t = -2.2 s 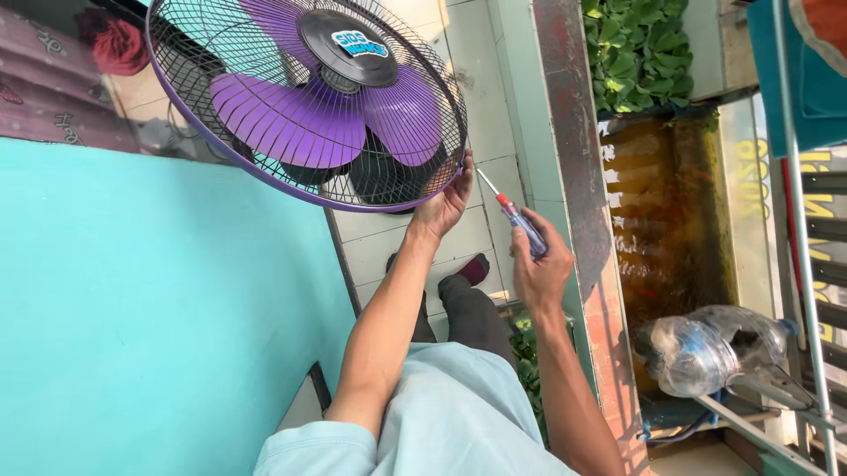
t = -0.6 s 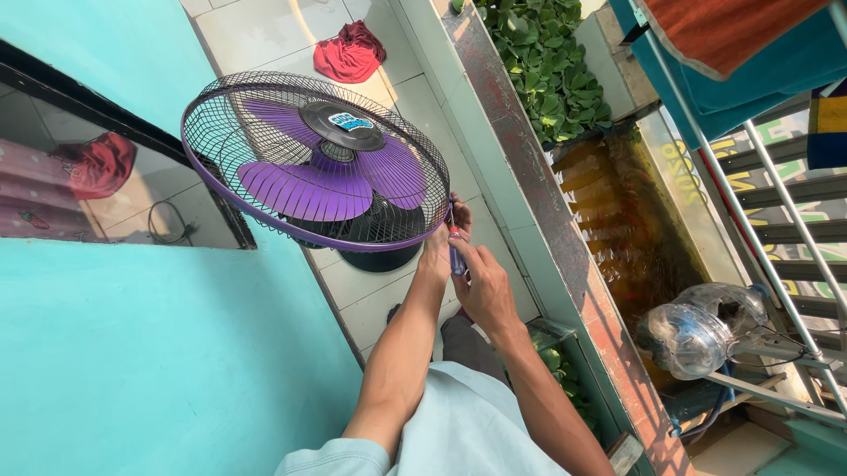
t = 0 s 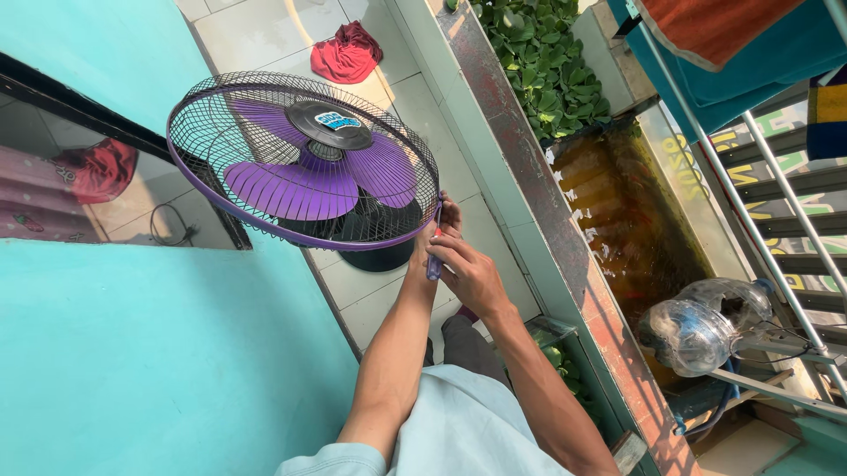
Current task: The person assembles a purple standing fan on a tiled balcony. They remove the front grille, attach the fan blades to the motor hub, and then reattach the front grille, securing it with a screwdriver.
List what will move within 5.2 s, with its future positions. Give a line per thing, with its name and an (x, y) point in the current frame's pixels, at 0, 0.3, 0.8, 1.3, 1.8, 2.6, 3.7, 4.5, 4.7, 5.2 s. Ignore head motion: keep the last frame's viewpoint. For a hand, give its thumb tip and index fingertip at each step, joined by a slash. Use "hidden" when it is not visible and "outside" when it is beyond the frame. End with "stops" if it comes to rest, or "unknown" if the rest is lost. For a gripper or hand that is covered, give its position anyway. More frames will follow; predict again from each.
screwdriver with blue and red handle: (435, 243) (433, 235) (434, 234) (427, 234) (428, 238) (428, 239) (421, 241) stops
right hand: (436, 264)/(430, 247) (434, 253)/(423, 236) (430, 251)/(425, 229) (429, 257)/(417, 234) (423, 253)/(419, 234) (420, 251)/(417, 234) (425, 259)/(411, 240) (424, 257)/(408, 235) (417, 253)/(414, 233) (426, 251)/(406, 234)

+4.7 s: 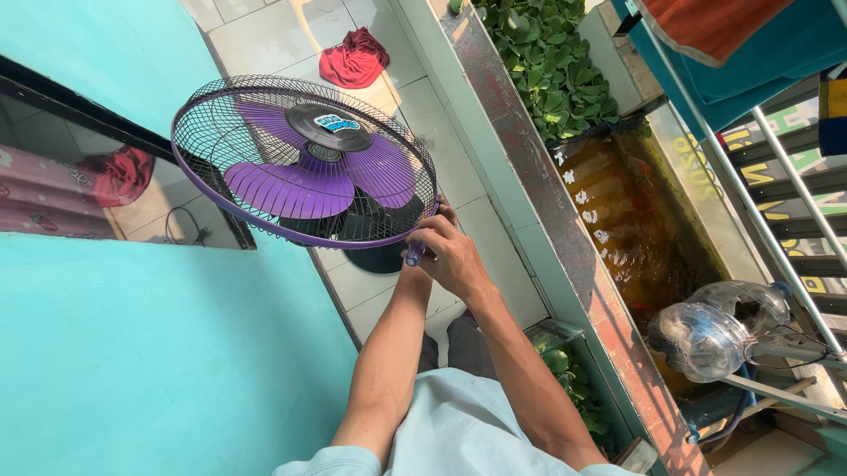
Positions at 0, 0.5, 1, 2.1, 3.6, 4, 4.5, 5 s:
purple standing fan: (323, 168) (319, 164) (320, 162) (326, 166) (341, 157) (339, 158) (339, 159) (335, 150)
screwdriver with blue and red handle: (420, 243) (416, 241) (409, 240) (423, 233) (434, 234) (433, 232) (436, 230) (436, 215)
left hand: (425, 207)/(441, 199) (423, 205)/(438, 197) (421, 205)/(437, 196) (427, 196)/(443, 188) (432, 196)/(444, 189) (434, 193)/(446, 189) (436, 184)/(449, 183) (435, 186)/(449, 184)
right hand: (414, 258)/(410, 238) (422, 256)/(402, 238) (415, 257)/(404, 240) (414, 248)/(412, 232) (437, 246)/(421, 226) (436, 242)/(423, 221) (433, 236)/(426, 218) (425, 227)/(427, 206)

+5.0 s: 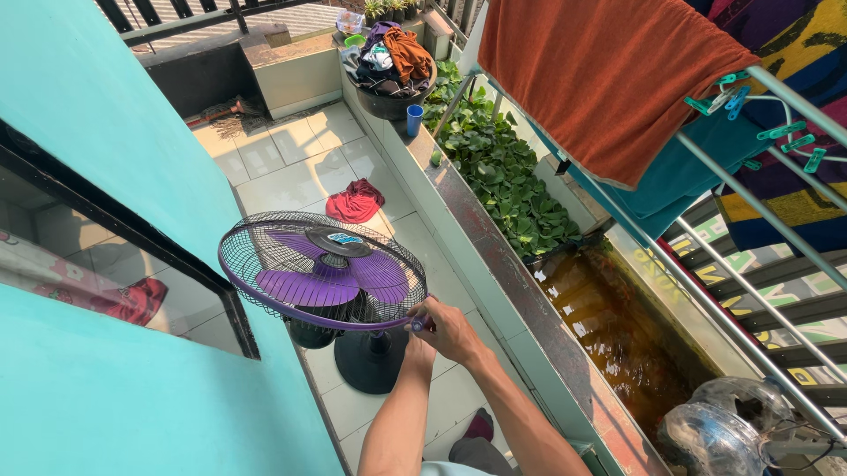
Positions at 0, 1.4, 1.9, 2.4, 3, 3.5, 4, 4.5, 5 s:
left hand: (419, 299)/(432, 296) (412, 303)/(430, 294) (408, 305)/(427, 294) (410, 302)/(427, 295) (405, 301)/(430, 295) (413, 302)/(427, 299) (406, 310)/(425, 299) (401, 312)/(424, 298) (411, 301)/(422, 300)
right hand: (411, 333)/(412, 314) (412, 336)/(403, 316) (408, 345)/(402, 326) (409, 340)/(406, 328) (415, 339)/(391, 329) (417, 340)/(395, 330) (413, 341)/(395, 327) (408, 343)/(391, 334) (413, 352)/(393, 341)

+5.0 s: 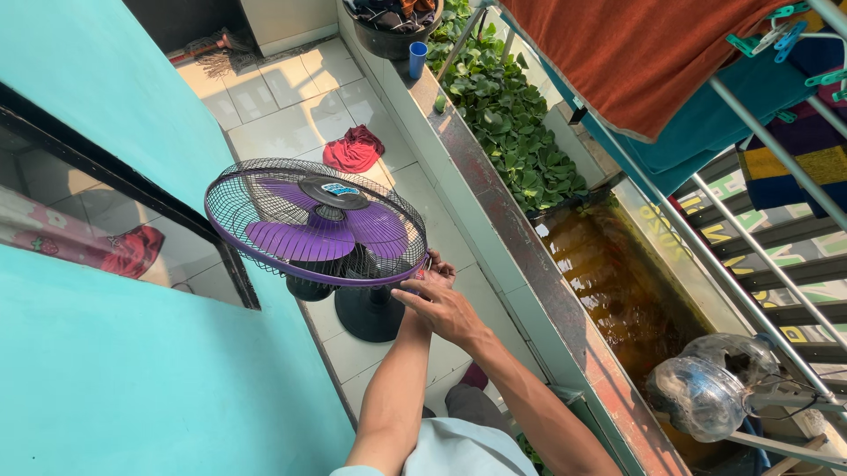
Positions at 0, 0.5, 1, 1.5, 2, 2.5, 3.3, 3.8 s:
screwdriver with blue and red handle: (420, 279) (418, 284) (418, 279) (417, 283) (419, 280) (420, 291) (466, 284) (435, 291)
left hand: (415, 253)/(426, 252) (413, 254)/(425, 252) (411, 252)/(424, 253) (413, 252)/(424, 253) (416, 253)/(425, 253) (419, 254)/(424, 251) (293, 304)/(306, 306) (293, 288)/(308, 278)
right hand: (418, 304)/(398, 293) (425, 305)/(397, 295) (417, 301)/(396, 290) (421, 304)/(394, 296) (413, 300)/(399, 295) (413, 297)/(408, 284) (456, 267)/(458, 266) (429, 234)/(423, 247)

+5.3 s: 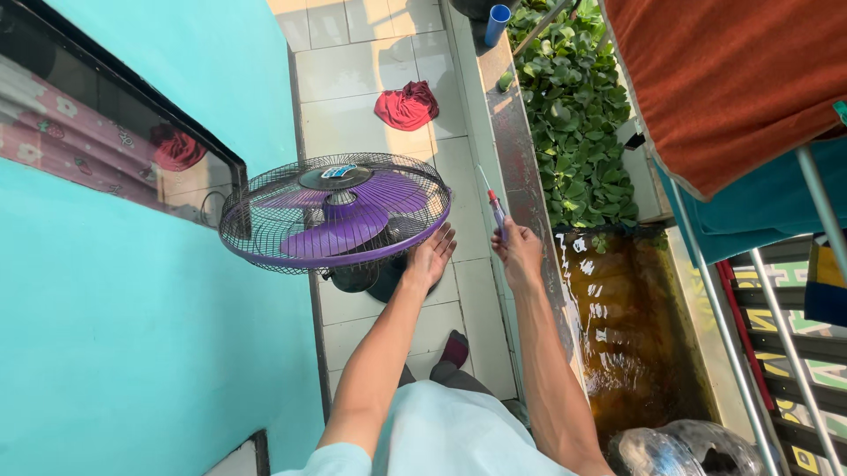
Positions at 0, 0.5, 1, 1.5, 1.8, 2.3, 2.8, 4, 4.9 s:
purple standing fan: (341, 213) (342, 210) (342, 213) (346, 216) (347, 215) (346, 218) (348, 219) (344, 212) (334, 232)
screwdriver with blue and red handle: (495, 206) (462, 222) (464, 220) (466, 214) (467, 215) (468, 219) (467, 219) (465, 213) (538, 262)
left hand: (433, 231)/(440, 227) (447, 192)/(446, 187) (443, 189)/(446, 184) (449, 187)/(452, 182) (449, 187)/(452, 185) (449, 191)/(452, 189) (452, 192)/(456, 189) (452, 188)/(454, 187) (459, 236)/(461, 240)
right hand: (508, 218)/(505, 227) (474, 242)/(467, 239) (466, 237)/(480, 225) (464, 229)/(479, 230) (469, 224)/(479, 230) (467, 229)/(481, 238) (467, 225)/(478, 216) (465, 218)/(477, 220) (534, 263)/(529, 264)

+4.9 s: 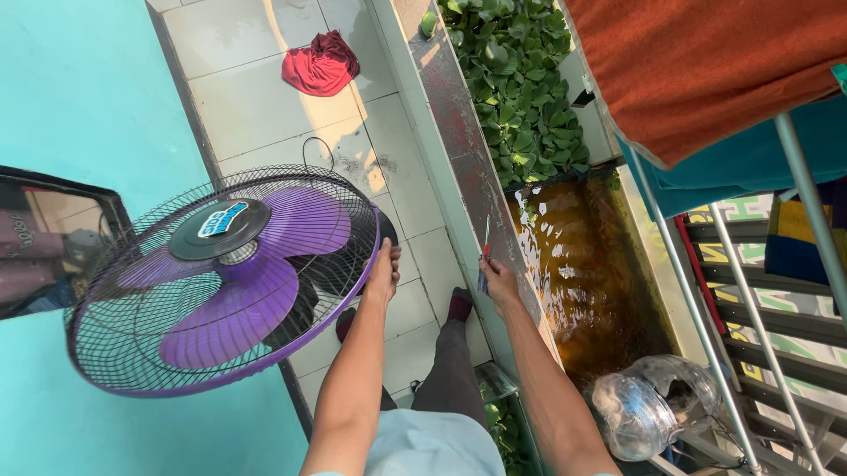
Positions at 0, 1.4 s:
screwdriver with blue and red handle: (484, 257) (494, 208)
left hand: (394, 242)/(398, 242) (488, 244)/(494, 225)
right hand: (480, 260)/(476, 259) (490, 207)/(486, 192)

